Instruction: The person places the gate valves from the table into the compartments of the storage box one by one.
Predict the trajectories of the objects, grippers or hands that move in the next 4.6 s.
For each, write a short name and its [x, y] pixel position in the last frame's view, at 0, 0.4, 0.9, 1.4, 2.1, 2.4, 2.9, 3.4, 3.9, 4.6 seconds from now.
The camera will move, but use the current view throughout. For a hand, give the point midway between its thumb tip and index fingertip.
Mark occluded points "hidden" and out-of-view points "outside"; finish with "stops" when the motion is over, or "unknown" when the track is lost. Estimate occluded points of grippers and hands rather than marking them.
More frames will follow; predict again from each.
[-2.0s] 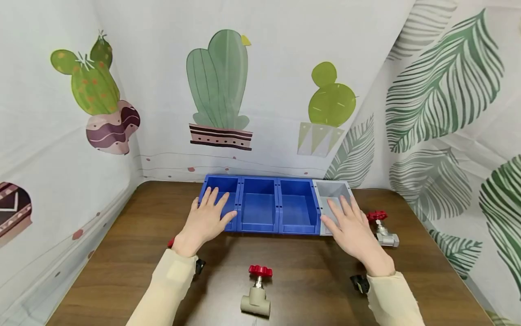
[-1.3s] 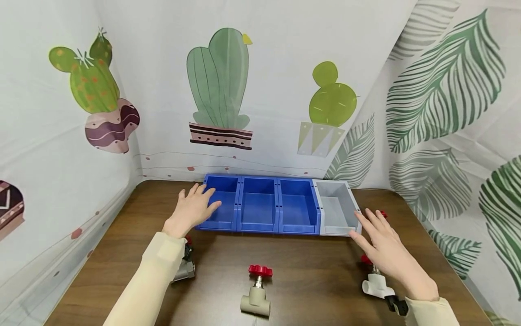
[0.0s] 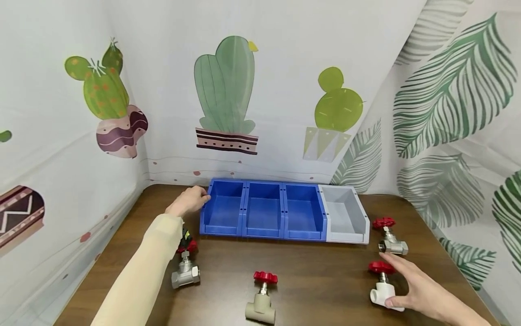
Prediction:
white plastic gate valve with red handwheel: [384, 286] [384, 286] [381, 285] [379, 280] [374, 268] [370, 255] [356, 229] [346, 217] [338, 209] [332, 209]
right hand: [384, 279] [382, 285] [381, 283] [378, 278] [374, 265] [370, 253] [358, 227] [347, 216] [339, 209] [334, 209]

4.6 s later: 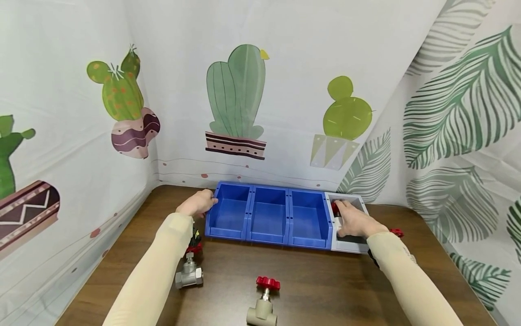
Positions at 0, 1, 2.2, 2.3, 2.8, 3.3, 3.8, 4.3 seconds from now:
steel gate valve with red handwheel: [398, 240] [398, 240] [398, 240] [398, 240] [398, 240] [392, 250] stops
right hand: [341, 217] [359, 214] [394, 237] [392, 240] [390, 245] [395, 249] stops

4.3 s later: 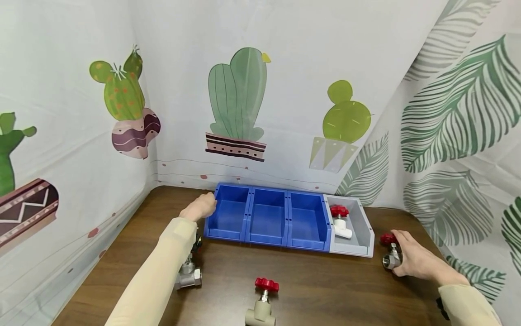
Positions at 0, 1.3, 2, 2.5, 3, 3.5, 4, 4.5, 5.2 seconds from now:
steel gate valve with red handwheel: [392, 252] [384, 232] [335, 219] [314, 212] [304, 217] stops
right hand: [396, 252] [384, 232] [337, 217] [314, 210] [304, 215] [303, 216] stops

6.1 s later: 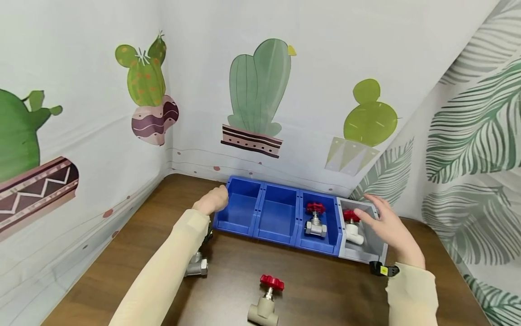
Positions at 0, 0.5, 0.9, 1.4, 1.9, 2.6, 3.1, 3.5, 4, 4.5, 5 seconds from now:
left hand: [224, 194] [224, 194] [226, 194] [228, 191] [229, 188] [277, 249] [278, 290] [276, 300] stops
right hand: [363, 203] [391, 213] [397, 221] [386, 226] stops

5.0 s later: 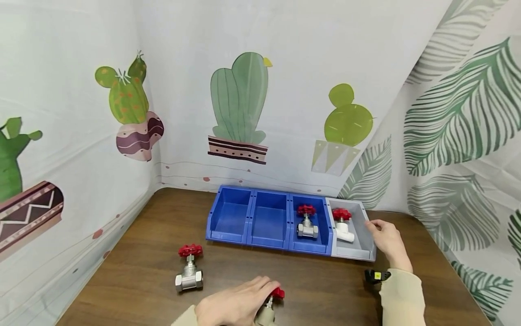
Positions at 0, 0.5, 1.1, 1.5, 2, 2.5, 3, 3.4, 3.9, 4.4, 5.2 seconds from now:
beige plastic gate valve with red handwheel: [268, 309] [268, 309] [266, 296] [264, 274] [263, 246] [264, 234] [267, 219] [270, 220] stops
left hand: [272, 304] [277, 313] [271, 298] [269, 273] [269, 247] [269, 233] [271, 217] [276, 219] stops

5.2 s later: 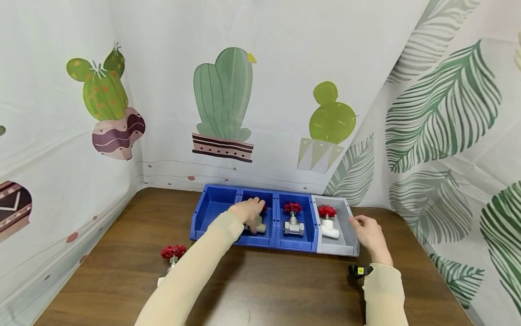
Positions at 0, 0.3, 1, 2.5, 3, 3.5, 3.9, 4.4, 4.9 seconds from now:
steel gate valve with red handwheel: [172, 267] [172, 267] [172, 267] [172, 267] [171, 271] [172, 271] [173, 271] [174, 270] [183, 260]
left hand: [261, 221] [264, 218] [251, 214] [183, 260] [184, 268] [183, 270] [183, 268] [182, 267] [191, 258]

